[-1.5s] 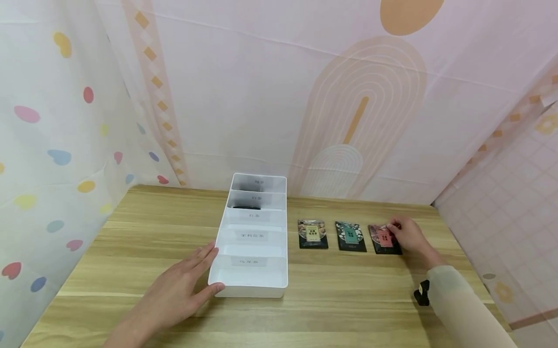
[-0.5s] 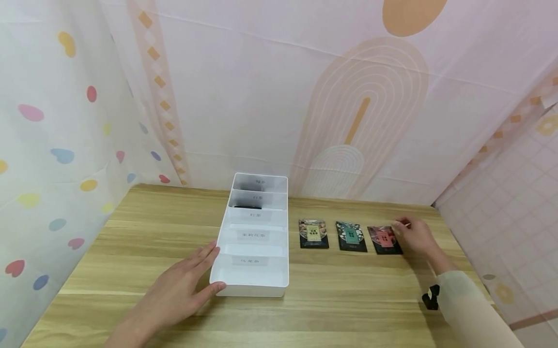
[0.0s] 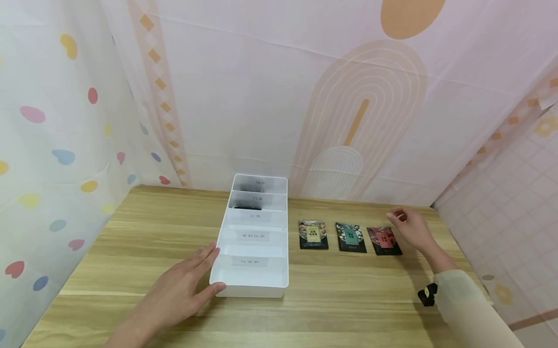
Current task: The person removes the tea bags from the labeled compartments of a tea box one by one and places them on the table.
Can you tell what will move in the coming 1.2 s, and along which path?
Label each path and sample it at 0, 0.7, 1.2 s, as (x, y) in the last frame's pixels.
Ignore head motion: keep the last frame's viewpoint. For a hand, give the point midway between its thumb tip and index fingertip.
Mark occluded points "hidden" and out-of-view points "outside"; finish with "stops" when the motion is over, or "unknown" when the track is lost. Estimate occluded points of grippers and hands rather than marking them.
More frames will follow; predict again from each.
right hand: (374, 211) (347, 198) (324, 197)

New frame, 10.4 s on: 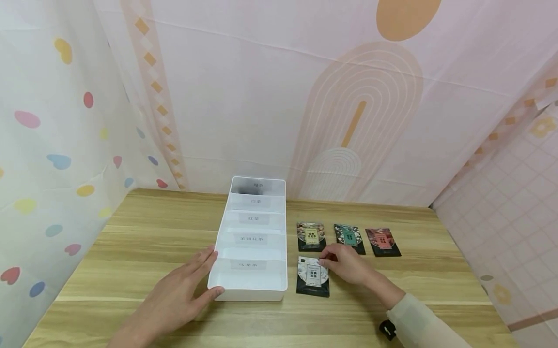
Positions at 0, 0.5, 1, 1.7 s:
right hand: (305, 260) (308, 256) (305, 233) (291, 206)

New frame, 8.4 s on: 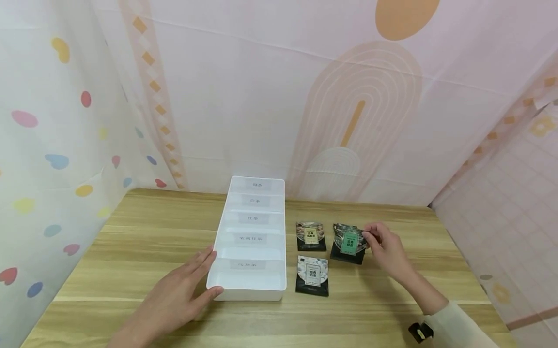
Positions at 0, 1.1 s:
green and black tea bag: (350, 244) (356, 272)
right hand: (350, 233) (352, 256)

